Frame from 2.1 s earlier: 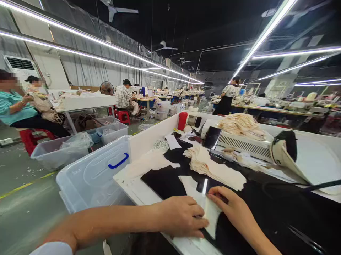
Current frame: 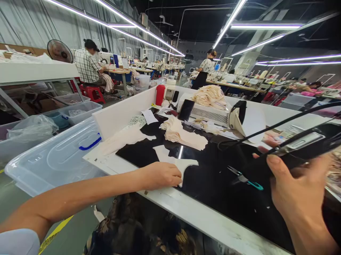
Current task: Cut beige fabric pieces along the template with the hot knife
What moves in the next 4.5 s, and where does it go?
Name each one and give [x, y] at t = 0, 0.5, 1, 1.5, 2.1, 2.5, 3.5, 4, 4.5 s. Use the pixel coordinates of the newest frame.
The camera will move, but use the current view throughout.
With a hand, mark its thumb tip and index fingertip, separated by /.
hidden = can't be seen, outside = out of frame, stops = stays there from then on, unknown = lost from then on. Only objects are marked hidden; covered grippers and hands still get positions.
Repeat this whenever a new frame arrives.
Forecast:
black corded hot knife: [284, 152] [272, 151] [241, 154] [242, 154] [236, 152] [233, 152] [229, 152] [229, 151] [233, 148]
left hand: [179, 183]/[177, 184] [181, 184]/[177, 186] [179, 181]/[177, 186] [179, 182]/[180, 186] [182, 181]/[182, 185] [182, 179]/[182, 178] [177, 184]/[181, 185] stops

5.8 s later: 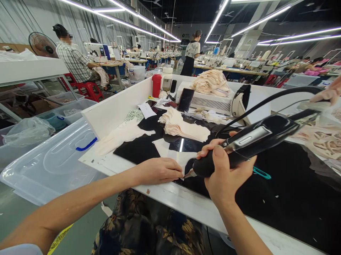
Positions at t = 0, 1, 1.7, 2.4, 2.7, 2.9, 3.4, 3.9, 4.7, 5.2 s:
beige fabric piece: [179, 157] [181, 167] [173, 165] stops
black corded hot knife: [245, 143] [281, 136] [264, 134] [266, 133] [266, 131] [264, 133] [266, 135] [272, 137] [266, 133] [250, 133]
left hand: [178, 180]/[184, 179] [178, 184]/[182, 182] [196, 175]/[200, 169] [195, 173]/[197, 167] [196, 173]/[198, 167] [196, 172]/[199, 167] [195, 172]/[200, 167] [192, 171]/[191, 171] [190, 169]/[189, 171] [191, 168]/[188, 172]
right hand: [213, 143]/[232, 138] [244, 134]/[263, 137] [234, 131]/[251, 133] [237, 130]/[253, 134] [238, 130]/[254, 133] [236, 130]/[251, 133] [236, 133]/[251, 136] [238, 135]/[255, 139] [236, 129]/[257, 128] [226, 130]/[245, 127]

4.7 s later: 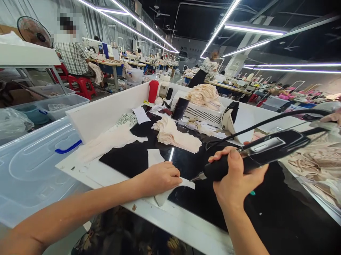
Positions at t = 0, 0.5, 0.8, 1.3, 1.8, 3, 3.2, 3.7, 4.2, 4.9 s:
beige fabric piece: [163, 177] [162, 177] [162, 178] [162, 177] [162, 177] [166, 186] [166, 189] [161, 181] [161, 174] [161, 173]
black corded hot knife: [256, 154] [241, 152] [252, 156] [255, 159] [256, 160] [261, 172] [261, 174] [262, 177] [262, 177] [240, 160]
left hand: [181, 182]/[179, 184] [181, 181]/[178, 184] [180, 181]/[178, 184] [180, 181]/[176, 185] [180, 181]/[176, 184] [169, 181]/[176, 185] [168, 182]/[172, 186] [174, 200]/[173, 190] [174, 217]/[179, 192] [172, 218]/[180, 192]
right hand: [229, 147]/[247, 148] [219, 147]/[236, 146] [226, 149]/[247, 149] [226, 152]/[245, 149] [226, 153]/[245, 150] [230, 163]/[250, 160] [228, 164]/[250, 162] [228, 168]/[250, 166] [227, 167]/[250, 165] [214, 155]/[228, 156]

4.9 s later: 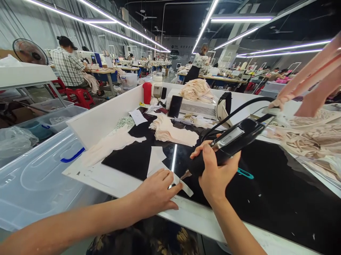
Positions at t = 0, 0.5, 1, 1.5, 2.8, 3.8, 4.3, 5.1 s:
beige fabric piece: [162, 169] [163, 169] [166, 177] [166, 178] [164, 167] [171, 171] [168, 174] [163, 169]
black corded hot knife: [227, 145] [221, 144] [223, 147] [217, 143] [213, 137] [239, 151] stops
left hand: [176, 210]/[181, 184] [176, 208]/[181, 185] [174, 207]/[177, 185] [173, 207]/[176, 186] [170, 192]/[176, 179] [164, 177]/[163, 173] [164, 176]/[158, 181] [176, 189]/[180, 189]
right hand: [204, 144]/[217, 144] [200, 142]/[213, 144] [198, 146]/[215, 146] [195, 141]/[210, 138] [193, 137]/[207, 133] [210, 151]/[225, 145] [207, 152]/[222, 146] [208, 153]/[224, 145]

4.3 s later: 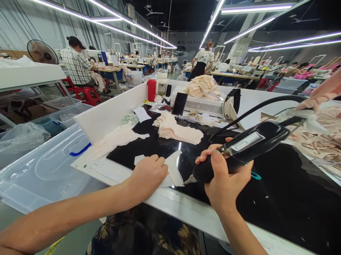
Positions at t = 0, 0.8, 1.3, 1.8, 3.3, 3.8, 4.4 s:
beige fabric piece: [170, 171] [165, 165] [165, 164] [166, 163] [169, 181] [170, 186] [170, 187]
black corded hot knife: [241, 149] [243, 150] [241, 151] [238, 141] [235, 145] [235, 144] [228, 139]
left hand: [166, 172]/[160, 177] [177, 185]/[182, 186] [177, 185]/[181, 184] [175, 185]/[180, 184] [176, 194]/[180, 186] [173, 186]/[179, 183] [172, 187]/[179, 183]
right hand: [211, 149]/[227, 143] [211, 150]/[228, 143] [209, 149]/[229, 143] [211, 141]/[228, 136] [204, 145]/[219, 140] [205, 143]/[221, 139] [203, 138]/[217, 137]

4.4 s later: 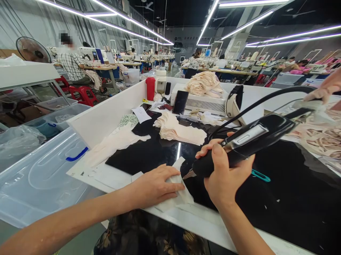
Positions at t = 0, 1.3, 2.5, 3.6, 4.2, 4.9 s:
beige fabric piece: [175, 193] [172, 197] [171, 196] [170, 185] [186, 207] [181, 166]
black corded hot knife: [243, 143] [248, 147] [230, 138] [251, 135] outside outside
left hand: [177, 194]/[184, 188] [175, 179]/[181, 179] [172, 186]/[180, 182] [172, 172]/[179, 168] [199, 187]/[203, 194] [175, 143]/[180, 156]
right hand: [213, 142]/[229, 140] [213, 148]/[231, 144] [206, 138]/[223, 134] [231, 134]/[237, 135] [196, 164]/[183, 170] [178, 145]/[177, 154]

